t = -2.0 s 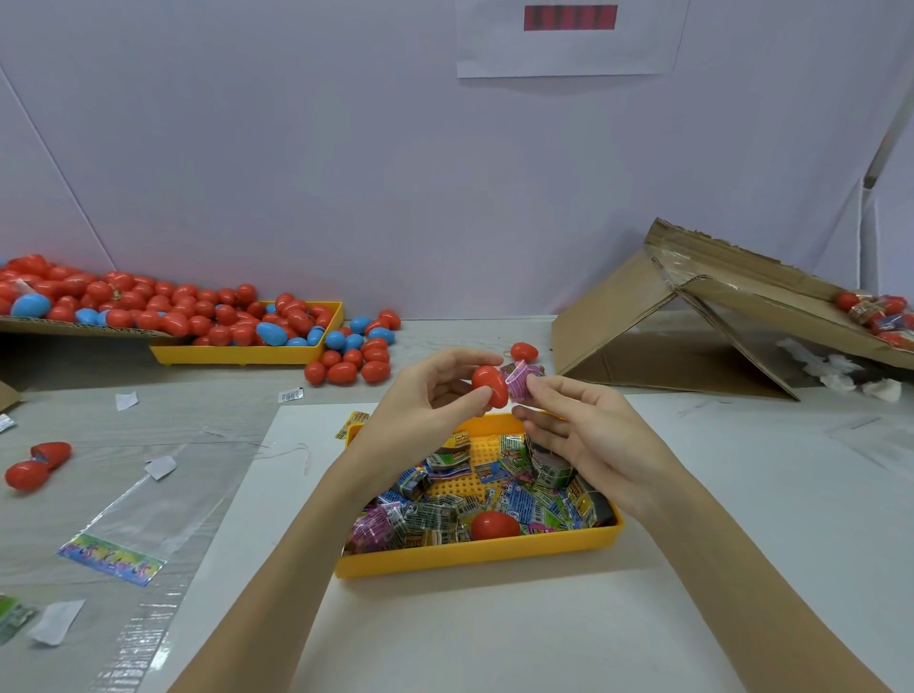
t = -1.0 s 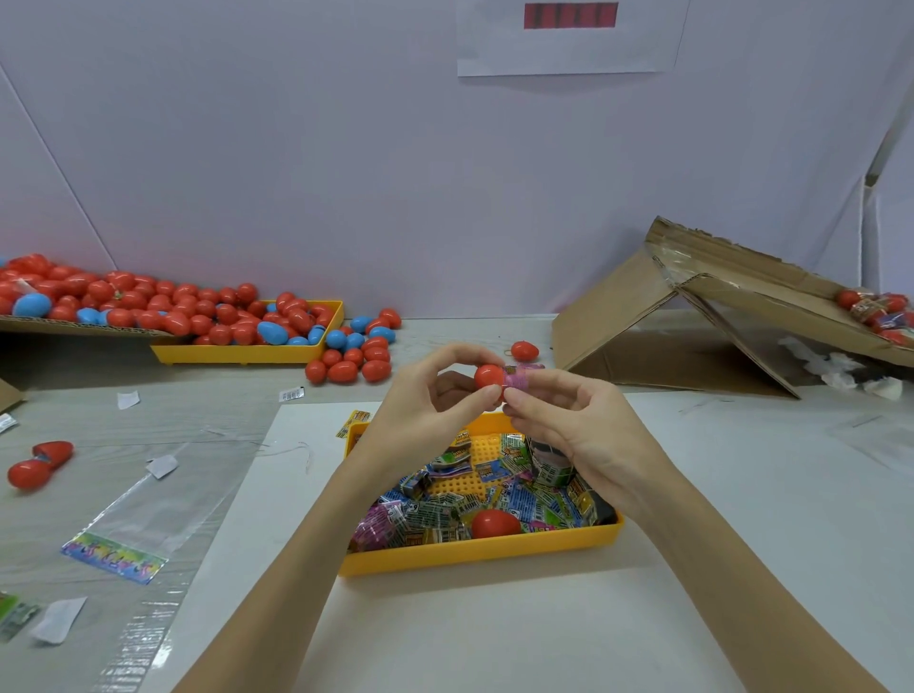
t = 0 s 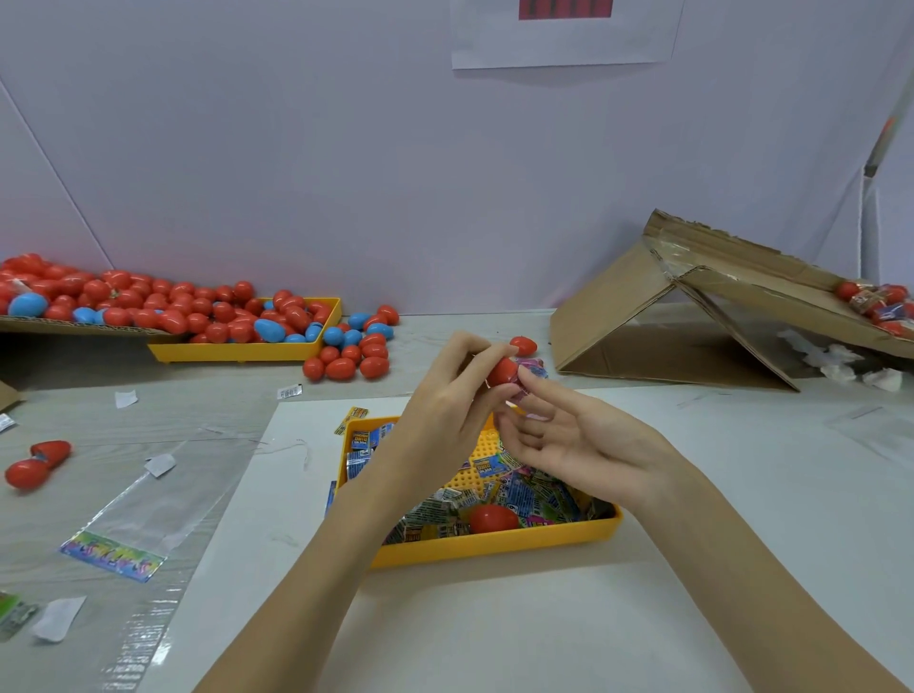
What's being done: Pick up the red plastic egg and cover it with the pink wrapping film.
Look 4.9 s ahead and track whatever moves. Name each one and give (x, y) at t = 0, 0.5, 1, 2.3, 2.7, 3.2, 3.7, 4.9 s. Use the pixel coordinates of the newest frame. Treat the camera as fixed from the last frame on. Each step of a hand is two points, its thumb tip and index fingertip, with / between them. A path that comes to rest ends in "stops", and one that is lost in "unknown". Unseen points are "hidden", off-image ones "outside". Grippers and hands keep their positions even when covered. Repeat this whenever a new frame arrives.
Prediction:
pink wrapping film: (520, 377) (509, 395) (512, 395) (520, 397) (518, 395) (517, 371) (502, 369) (506, 358)
left hand: (503, 380)/(505, 344) (491, 379)/(510, 338) (496, 380)/(515, 328) (508, 386)/(518, 341) (502, 381)/(517, 341) (499, 356)/(501, 344) (486, 344)/(492, 345) (498, 352)/(498, 318)
right hand: (516, 375)/(487, 385) (510, 378)/(476, 398) (508, 375)/(477, 392) (514, 367)/(480, 381) (518, 363)/(488, 372) (498, 380)/(505, 330) (501, 388)/(504, 321) (520, 370)/(516, 332)

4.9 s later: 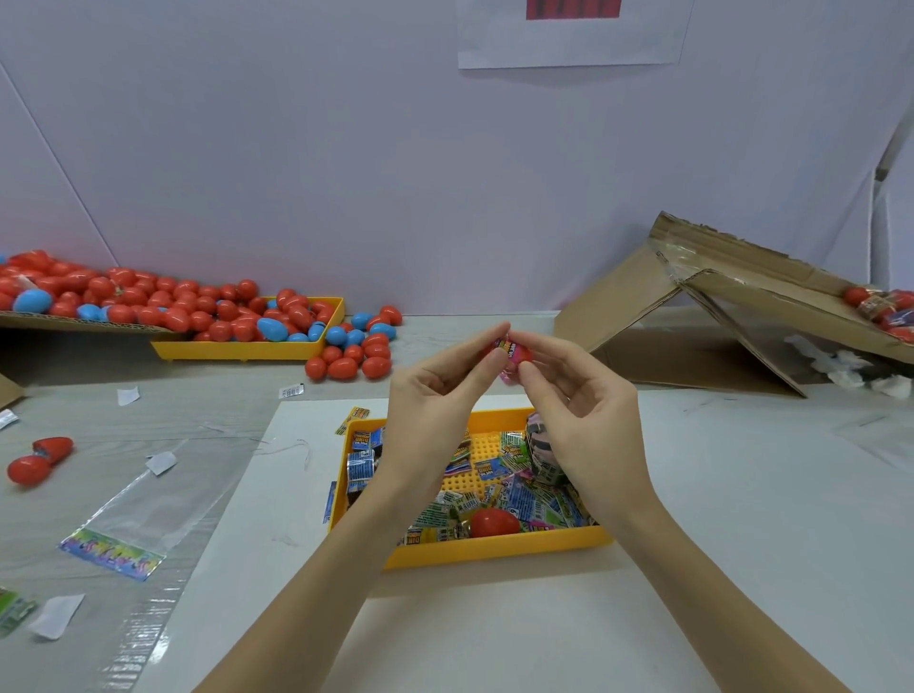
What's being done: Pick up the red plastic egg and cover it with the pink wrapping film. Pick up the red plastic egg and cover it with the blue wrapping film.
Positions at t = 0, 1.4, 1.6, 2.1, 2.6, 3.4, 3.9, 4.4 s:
red plastic egg: (513, 357) (511, 362) (507, 368) (536, 347) (681, 227) hidden hidden hidden
pink wrapping film: (508, 360) (509, 362) (507, 369) (527, 346) hidden hidden hidden hidden
red plastic egg: (527, 347) (527, 347) (527, 347) (527, 347) (527, 347) (502, 333) (489, 393) (428, 357)
left hand: (501, 354)/(501, 320) (508, 382)/(505, 332) (504, 386)/(506, 339) (499, 381)/(485, 321) (458, 368)/(462, 367) (453, 368)/(452, 353) (507, 401)/(511, 368) (447, 356)/(449, 332)
right hand: (522, 373)/(519, 334) (540, 360)/(526, 332) (531, 370)/(523, 340) (535, 354)/(545, 328) (676, 262)/(675, 242) (498, 327)/(498, 322) (506, 360)/(492, 421) (479, 464)/(474, 447)

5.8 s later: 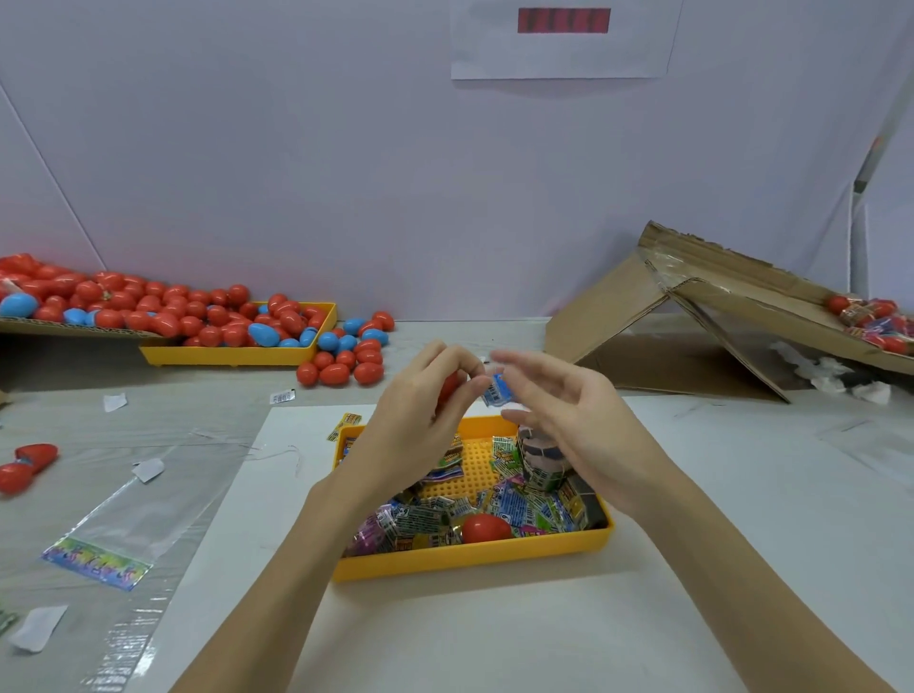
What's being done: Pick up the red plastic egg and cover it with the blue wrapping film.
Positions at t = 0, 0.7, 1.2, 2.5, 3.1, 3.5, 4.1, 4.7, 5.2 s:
red plastic egg: (450, 387) (450, 388) (510, 405) (497, 404) (490, 383) (488, 384) (501, 379) (510, 373) (499, 372)
blue wrapping film: (497, 384) (515, 397) (523, 368) (517, 388) (508, 373) (506, 378) (518, 389) (518, 392) (507, 382)
left hand: (485, 379)/(484, 383) (483, 395)/(474, 362) (519, 417)/(505, 365) (509, 411)/(502, 389) (507, 397)/(494, 367) (509, 404)/(491, 363) (501, 381)/(509, 340) (501, 371)/(508, 345) (507, 382)/(505, 342)
right hand: (505, 367)/(493, 352) (521, 386)/(515, 387) (542, 354)/(537, 352) (528, 372)/(513, 387) (525, 378)/(516, 383) (508, 384)/(503, 377) (508, 371)/(479, 396) (514, 365)/(477, 390) (510, 370)/(463, 393)

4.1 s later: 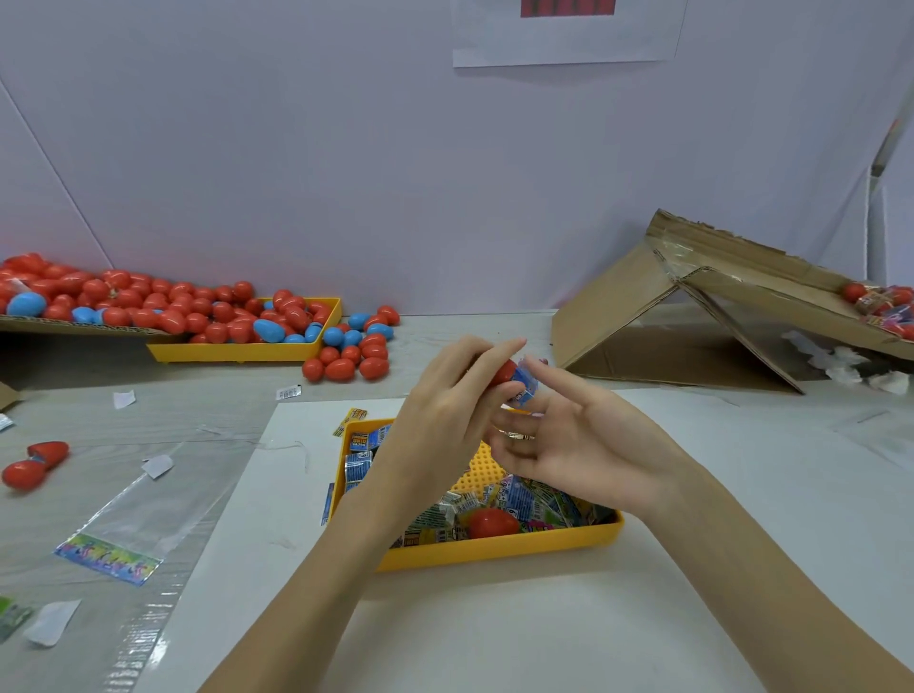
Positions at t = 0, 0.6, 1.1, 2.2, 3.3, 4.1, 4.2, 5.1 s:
red plastic egg: (506, 373) (513, 366) (502, 365) (507, 367) (518, 366) (525, 362) (521, 370) (511, 368)
blue wrapping film: (524, 383) (524, 386) (512, 375) (519, 383) (526, 368) (523, 364) (520, 371) (510, 365)
left hand: (506, 374)/(514, 333) (506, 364)/(514, 338) (513, 375)/(511, 335) (507, 373)/(519, 336) (496, 360)/(516, 330) (501, 353)/(508, 337) (503, 358)/(502, 341) (491, 348)/(522, 345)
right hand: (514, 364)/(484, 390) (519, 359)/(483, 384) (516, 363)/(468, 388) (517, 361)/(485, 367) (507, 373)/(510, 345) (513, 376)/(519, 338) (506, 384)/(508, 341) (521, 364)/(479, 356)

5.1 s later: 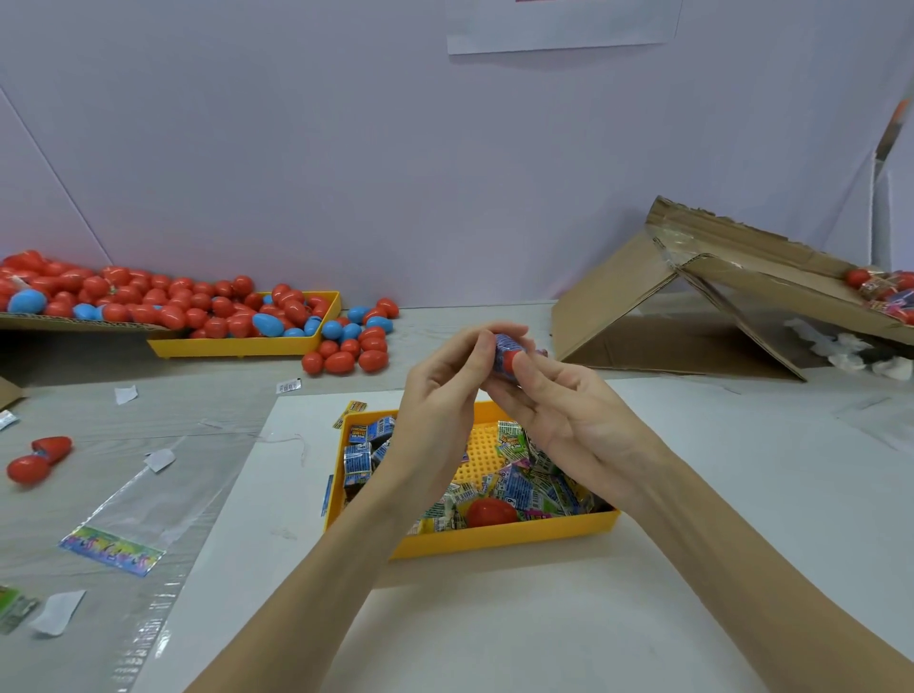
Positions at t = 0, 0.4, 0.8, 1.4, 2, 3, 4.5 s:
red plastic egg: (507, 357) (508, 361) (508, 358) (506, 352) (511, 354) (495, 352) (494, 344)
blue wrapping film: (506, 354) (508, 359) (518, 361) (519, 351) (518, 354) (497, 335) (488, 334)
left hand: (487, 338)/(518, 334) (484, 337)/(519, 328) (504, 354)/(519, 319) (506, 363)/(503, 324) (497, 356)/(503, 339) (487, 337)/(499, 338) (502, 344)/(482, 330)
right hand: (516, 353)/(474, 346) (518, 359)/(477, 349) (523, 357)/(478, 354) (528, 339)/(469, 367) (527, 343)/(490, 364) (515, 364)/(517, 334) (518, 368)/(524, 328)

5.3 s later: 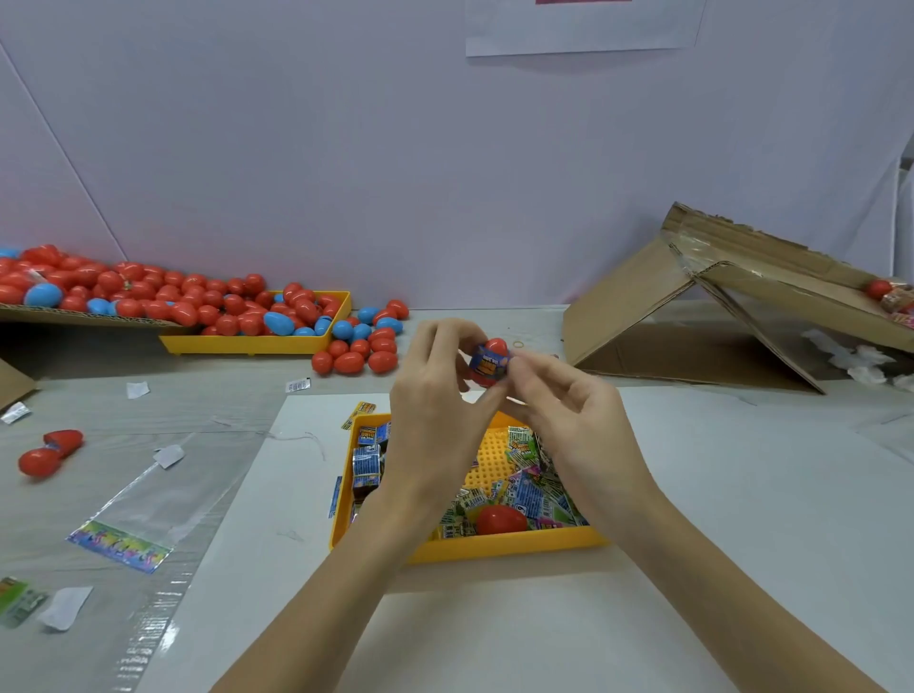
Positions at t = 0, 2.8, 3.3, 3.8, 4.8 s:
red plastic egg: (490, 361) (555, 341) (484, 335) (414, 330) (558, 225)
blue wrapping film: (488, 364) (544, 348) (479, 341) (414, 333) (558, 227)
left hand: (512, 370)/(485, 342) (511, 379)/(504, 339) (468, 374)/(463, 378) (447, 372)/(447, 379) (434, 386)/(429, 387)
right hand: (517, 368)/(499, 352) (548, 345)/(550, 325) (687, 260)/(680, 227) (528, 358)/(524, 343) (576, 248)/(577, 213)

